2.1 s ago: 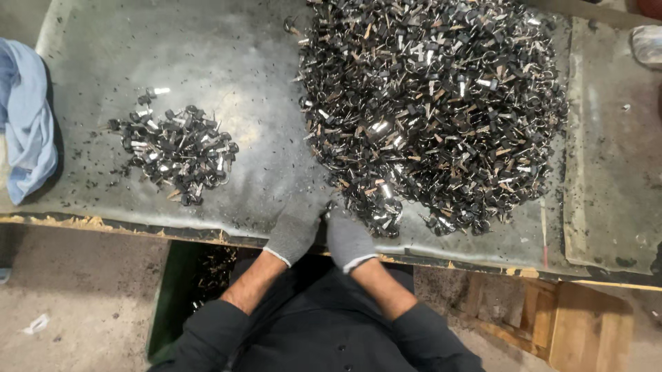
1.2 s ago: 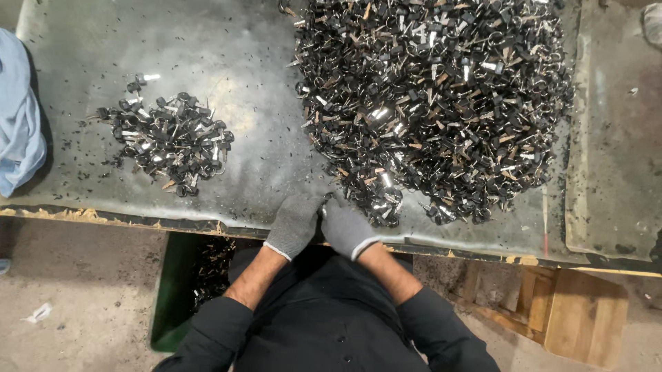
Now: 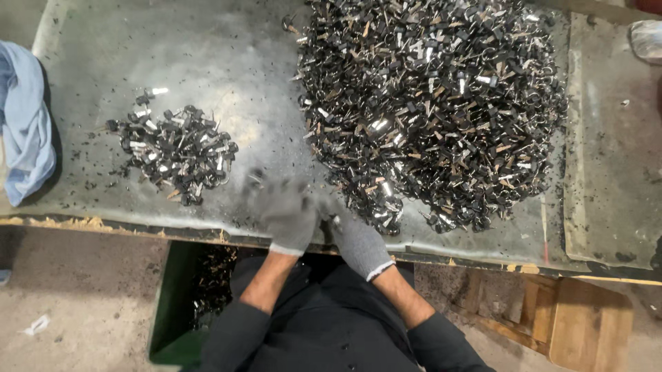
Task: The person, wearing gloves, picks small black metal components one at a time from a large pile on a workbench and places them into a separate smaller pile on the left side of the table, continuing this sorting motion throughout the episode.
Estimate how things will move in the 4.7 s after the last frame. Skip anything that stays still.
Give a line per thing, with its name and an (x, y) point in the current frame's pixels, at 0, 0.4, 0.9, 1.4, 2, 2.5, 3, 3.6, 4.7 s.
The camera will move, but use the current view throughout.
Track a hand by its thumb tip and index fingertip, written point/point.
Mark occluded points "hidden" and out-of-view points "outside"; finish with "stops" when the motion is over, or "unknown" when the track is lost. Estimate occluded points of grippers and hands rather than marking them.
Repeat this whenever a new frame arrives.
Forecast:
small black metal component: hidden (338, 199) (341, 216) (335, 207) (334, 205) (333, 205) (333, 211) (330, 218) (331, 204)
left hand: (314, 192)/(306, 186) (348, 212)/(355, 203) (342, 219)/(345, 206) (327, 215)/(326, 208) (326, 216)/(330, 200) (321, 218)/(321, 208) (325, 222)/(325, 216) (326, 222)/(321, 225) (326, 216)/(326, 201)
right hand: (336, 229)/(336, 202) (345, 235)/(344, 217) (344, 235)/(350, 222) (338, 228)/(343, 219) (339, 227)/(341, 220) (342, 233)/(346, 211) (332, 229)/(343, 222) (334, 235)/(340, 224) (339, 225)/(341, 204)

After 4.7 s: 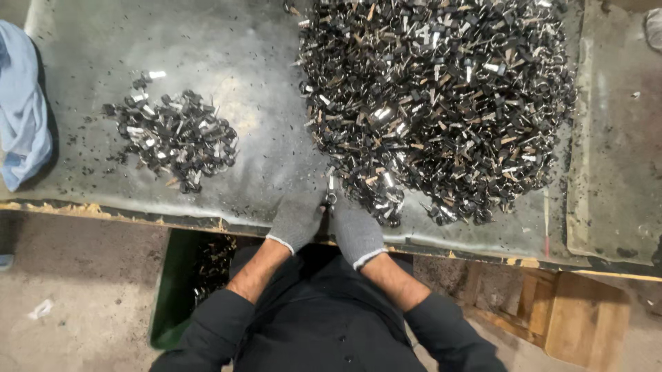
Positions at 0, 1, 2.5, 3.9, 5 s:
small black metal component: (331, 193) (327, 192) (330, 202) (238, 160) (238, 160)
left hand: (326, 205)/(326, 190) (323, 206)/(331, 196) (321, 210)/(321, 207) (330, 208)/(329, 184) (324, 204)/(326, 198)
right hand: (339, 215)/(341, 193) (340, 215)/(342, 195) (334, 221)/(341, 213) stops

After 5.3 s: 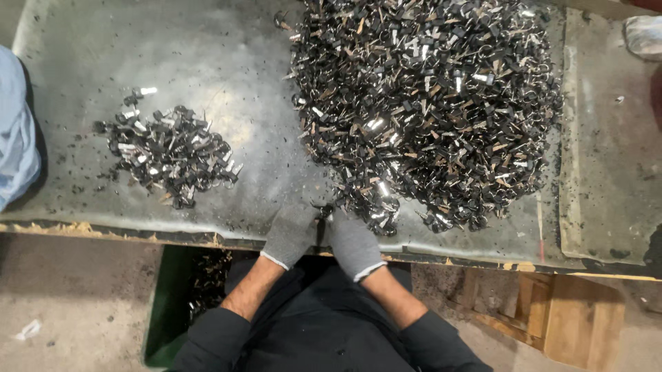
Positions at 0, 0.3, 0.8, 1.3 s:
left hand: (320, 217)/(322, 209) (321, 218)/(319, 211) (321, 216)/(323, 209) (316, 212)/(327, 194)

